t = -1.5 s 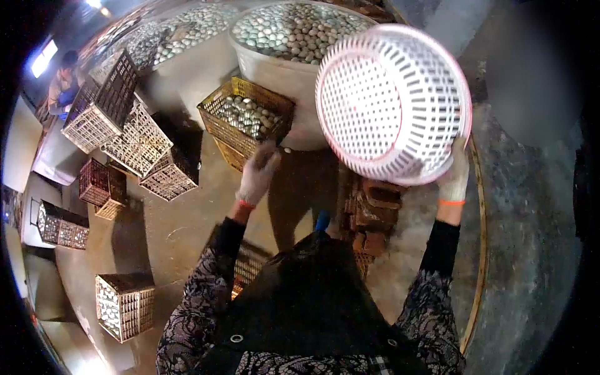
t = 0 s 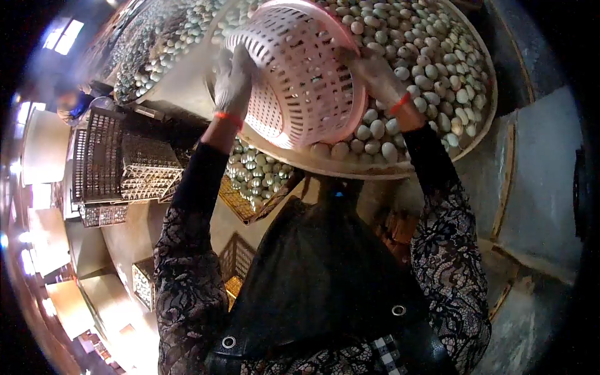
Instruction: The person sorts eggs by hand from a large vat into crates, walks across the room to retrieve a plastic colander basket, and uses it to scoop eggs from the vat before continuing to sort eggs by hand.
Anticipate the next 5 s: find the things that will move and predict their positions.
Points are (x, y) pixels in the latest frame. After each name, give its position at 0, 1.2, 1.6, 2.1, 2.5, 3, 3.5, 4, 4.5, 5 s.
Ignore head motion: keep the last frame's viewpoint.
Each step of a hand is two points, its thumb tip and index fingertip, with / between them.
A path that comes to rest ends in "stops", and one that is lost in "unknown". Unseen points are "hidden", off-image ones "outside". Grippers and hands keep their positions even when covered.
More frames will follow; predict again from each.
pink plastic colander basket: (296, 75) (285, 88) (275, 84) (266, 81) (268, 72) (255, 79) (250, 70) (250, 67) (246, 61) (239, 73)
scoop of duck eggs: hidden hidden hidden hidden hidden hidden (279, 99) (282, 98) (272, 92) (267, 97)
left hand: (240, 48)/(238, 54) (278, 1)/outside (256, 10)/outside (242, 6)/outside (237, 6)/outside (220, 8)/outside (212, 10)/(215, 3) (211, 7)/outside (219, 1)/(207, 19) (184, 30)/(188, 33)
right hand: (340, 63)/(343, 57) (351, 94)/(342, 81) (329, 96)/(326, 81) (308, 79)/(301, 71) (275, 76)/(270, 73) (314, 96)/(307, 85) (319, 75)/(316, 71) (300, 77)/(291, 74) (280, 63)/(283, 54) (271, 70)/(266, 64)

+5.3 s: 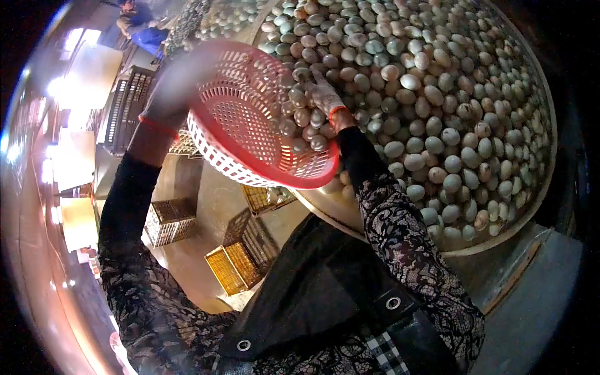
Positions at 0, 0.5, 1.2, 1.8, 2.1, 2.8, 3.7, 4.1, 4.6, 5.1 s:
pink plastic colander basket: (259, 116) (253, 124) (241, 134) (186, 196) (202, 220) (241, 158) (281, 153) (271, 149) (258, 152) (253, 139)
scoop of duck eggs: (302, 116) (296, 117) (286, 118) (224, 154) (229, 194) (269, 150) (317, 141) (306, 134) (303, 129) hidden
left hand: (200, 71)/(210, 67) (188, 81)/(192, 68) (162, 123)/(169, 110) (119, 232)/(124, 230) (149, 240)/(153, 236) (219, 143)/(216, 130) (281, 99)/(280, 92) (259, 110)/(265, 105) (269, 93)/(271, 92) (257, 100)/(258, 97)
right hand: (303, 83)/(302, 72) (290, 87)/(292, 77) (274, 90)/(280, 76) (200, 136)/(202, 119) (213, 178)/(210, 163) (267, 129)/(269, 116) (298, 147)/(298, 136) (298, 155)/(297, 145) (296, 160)/(292, 151) (291, 177)/(294, 172)

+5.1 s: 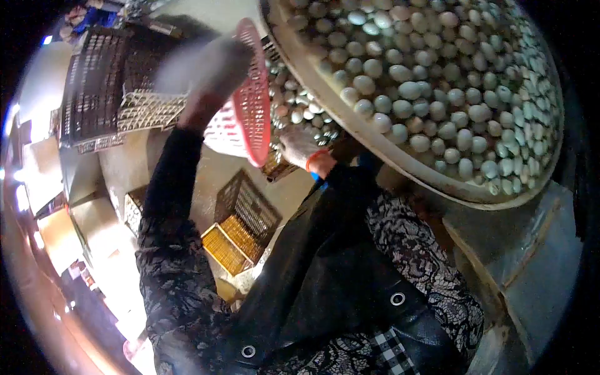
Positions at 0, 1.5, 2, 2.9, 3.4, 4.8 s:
pink plastic colander basket: (242, 101) (466, 21) (430, 21) (405, 26) (412, 33) (386, 15)
scoop of duck eggs: hidden hidden hidden hidden (385, 50) (366, 52)
right hand: (283, 145)/(286, 140) (443, 95)/(438, 80) (395, 59)/(397, 48) (361, 39)/(353, 31) (421, 45)/(422, 41) (370, 13)/(359, 17)

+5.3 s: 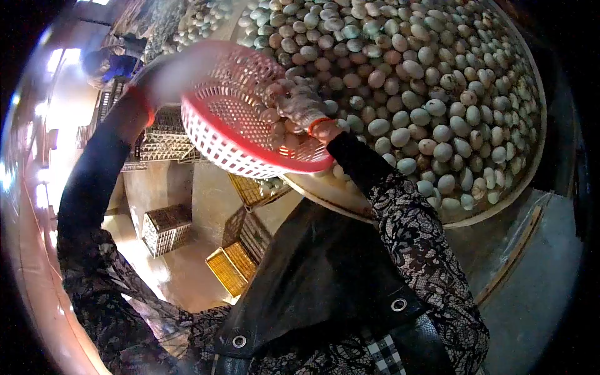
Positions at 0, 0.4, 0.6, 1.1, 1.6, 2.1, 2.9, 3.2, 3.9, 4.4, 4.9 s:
pink plastic colander basket: (253, 112) (243, 115) (241, 118) (236, 120) (226, 130) (171, 166) (225, 164) (232, 161) (218, 163) (213, 166) (217, 170)
scoop of duck eggs: (287, 116) (280, 115) (288, 111) (282, 115) (275, 106) (212, 130) (259, 163) (260, 160) (259, 152) (253, 155) (261, 151)
left hand: (190, 69)/(192, 70) (170, 94)/(181, 86) (172, 92)/(183, 84) (165, 104)/(176, 94) (148, 129)/(155, 126) (98, 189)/(103, 183) (184, 159)/(188, 135) (195, 153)/(202, 130) (207, 145)/(204, 127) (201, 129)/(200, 128) (220, 123)/(216, 118)
right hand: (276, 98)/(279, 84) (274, 93)/(266, 90) (304, 76)/(300, 65) (287, 82)/(286, 72) (294, 78)/(287, 71) (215, 109)/(209, 101) (276, 160)/(281, 152) (279, 156)/(281, 151) (269, 151)/(272, 146) (265, 151)/(268, 147) (245, 172)/(245, 168)

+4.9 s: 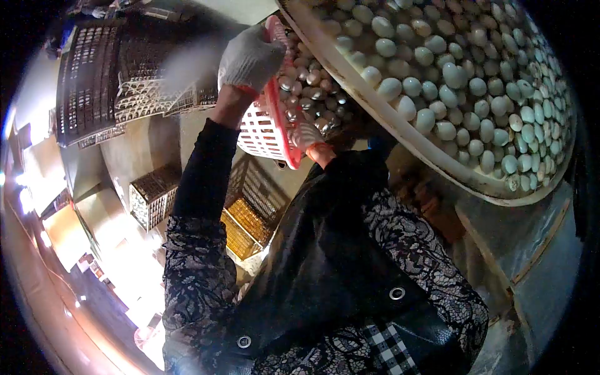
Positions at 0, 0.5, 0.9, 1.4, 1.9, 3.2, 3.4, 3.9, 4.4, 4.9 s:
pink plastic colander basket: (268, 109) (269, 106) (272, 106) (273, 98) (278, 96) (268, 93) (264, 96) (159, 115) hidden hidden
scoop of duck eggs: (306, 90) (295, 90) (299, 89) (293, 90) (296, 92) hidden hidden hidden hidden hidden
left hand: (283, 40)/(270, 36) (274, 44)/(261, 42) (288, 38)/(272, 36) (282, 32)/(269, 31) (287, 27)/(273, 25) (256, 30)/(259, 23) (247, 30)/(253, 24) (81, 184)/(77, 159) (278, 24)/(288, 6) (388, 43)/(385, 11)
right hand: (285, 115)/(281, 110) (279, 107)/(272, 97) (278, 105)/(272, 97) (275, 98)/(269, 91) (294, 114)/(289, 109) (304, 116)/(302, 116) (299, 125)/(298, 126) (247, 110)/(247, 112) unknown

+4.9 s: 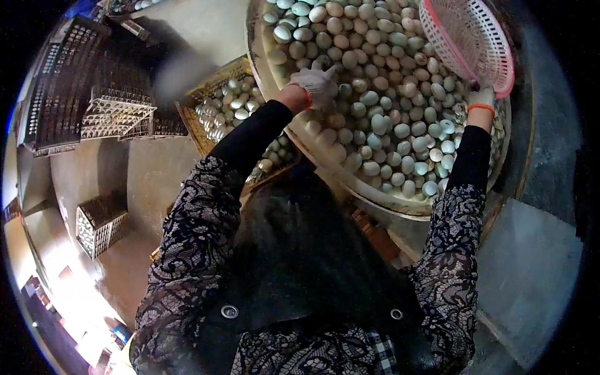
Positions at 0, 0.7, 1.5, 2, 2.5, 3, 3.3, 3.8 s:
pink plastic colander basket: (467, 43) (449, 28) stops
handful of duck eggs: (345, 92) (350, 89) (339, 89) (343, 86) (351, 88) (364, 79) (339, 69) (350, 81)
left hand: (332, 99)/(334, 69) (336, 111)/(335, 76) (349, 90)/(343, 73) (353, 88)/(344, 69) (360, 90)/(353, 77) (360, 89)/(349, 58) (337, 76)/(329, 52) (350, 95)/(343, 66)
right hand: (478, 77)/(479, 71) (359, 87)/(364, 69) (339, 69)/(337, 72) (343, 68)/(337, 64) (351, 68)/(347, 65) (364, 57)/(359, 57) (342, 43)/(336, 45) (344, 54)/(335, 59)

